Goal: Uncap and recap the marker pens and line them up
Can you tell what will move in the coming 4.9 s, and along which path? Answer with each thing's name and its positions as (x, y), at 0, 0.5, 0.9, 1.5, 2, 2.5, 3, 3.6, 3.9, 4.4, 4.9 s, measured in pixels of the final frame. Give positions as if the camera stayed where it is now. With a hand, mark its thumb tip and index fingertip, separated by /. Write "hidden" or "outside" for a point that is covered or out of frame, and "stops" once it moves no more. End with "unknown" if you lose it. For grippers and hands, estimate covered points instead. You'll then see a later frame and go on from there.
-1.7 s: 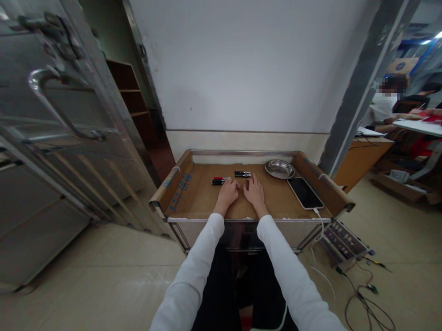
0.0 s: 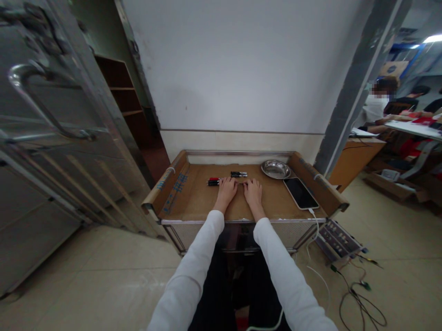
black-capped marker pen: (239, 176) (239, 176) (239, 176) (240, 176) (241, 180) (242, 184) (239, 179) (221, 183) (221, 185) (214, 188) (214, 188)
left hand: (236, 184)/(236, 184) (237, 183)/(238, 182) (238, 183)/(240, 182) (234, 183)/(240, 176) (237, 184)/(240, 179) (239, 186)/(242, 183) (237, 183)/(240, 179) (222, 184)/(222, 182) (219, 186)/(218, 184) (228, 185)/(230, 182) (234, 181)/(235, 180)

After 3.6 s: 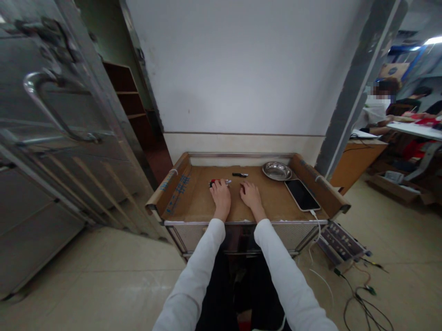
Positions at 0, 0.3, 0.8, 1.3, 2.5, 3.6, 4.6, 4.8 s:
left hand: (224, 185)/(223, 184) (221, 187)/(220, 185) (230, 186)/(231, 183) (236, 182)/(236, 181) (239, 183)/(240, 182) (239, 181)/(242, 175) (236, 184)/(236, 181) (237, 185)/(238, 182)
right hand: (243, 189)/(241, 184) (242, 188)/(242, 184) (245, 185)/(244, 180) stops

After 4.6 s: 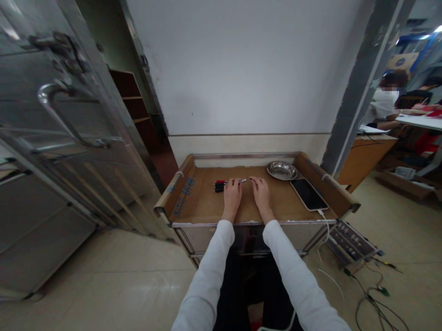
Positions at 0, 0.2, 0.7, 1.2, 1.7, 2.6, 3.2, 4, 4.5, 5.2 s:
black-capped marker pen: (240, 181) (243, 181) (226, 184) (226, 188) hidden hidden hidden hidden (245, 186) (246, 181)
left hand: (241, 184)/(241, 182) (242, 186)/(244, 182) (231, 185)/(229, 183) (231, 191)/(227, 187) (240, 190)/(242, 185) (245, 190)/(251, 186) (245, 189)/(250, 187) (241, 187)/(245, 185) (237, 185)/(241, 183) (244, 182)/(245, 177)
right hand: (254, 181)/(250, 178) (252, 183)/(248, 179) (249, 188)/(249, 171) (251, 189)/(251, 178) (254, 189)/(252, 183) (253, 189)/(252, 185) (253, 189)/(251, 184) (249, 191)/(245, 186) (248, 188)/(247, 187) (252, 188)/(251, 185)

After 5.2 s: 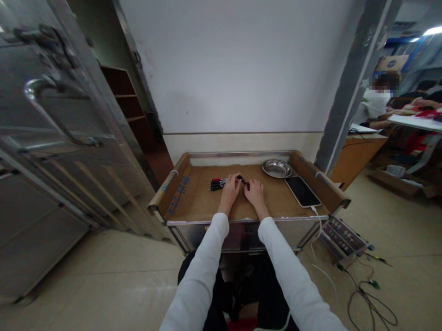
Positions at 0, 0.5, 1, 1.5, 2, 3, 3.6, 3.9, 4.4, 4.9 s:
left hand: (239, 180)/(240, 175) (234, 177)/(233, 173) (229, 176)/(228, 173) (231, 177)/(230, 173) (235, 180)/(234, 179) (239, 185)/(239, 185) (240, 185)/(241, 185) (239, 184)/(239, 185) stops

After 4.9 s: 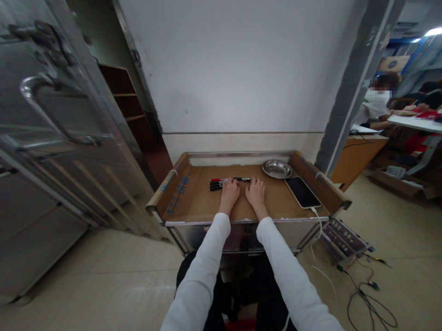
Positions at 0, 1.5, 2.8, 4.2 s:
black-capped marker pen: (217, 188) hidden (238, 181) (242, 183)
left hand: (236, 186)/(238, 185) (233, 187)/(233, 183) (235, 178)/(235, 173) (236, 185)/(241, 186)
right hand: (249, 186)/(251, 180) (247, 187)/(244, 182) (242, 186)/(241, 186) (252, 184)/(250, 184)

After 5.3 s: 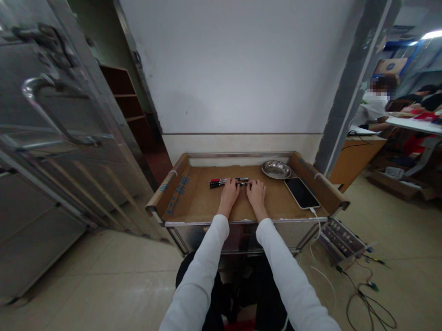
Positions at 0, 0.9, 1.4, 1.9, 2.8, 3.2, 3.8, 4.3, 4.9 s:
black-capped marker pen: (217, 186) (217, 186) (217, 186) (217, 186) hidden hidden (238, 182) (234, 180) (239, 183)
left hand: (239, 185)/(240, 185) (238, 187)/(242, 185) (238, 186)/(237, 185) (237, 186)/(238, 186) (225, 186)/(222, 181) (226, 182)/(225, 181) (240, 181)/(236, 175) (229, 177)/(228, 173) (236, 185)/(237, 185)

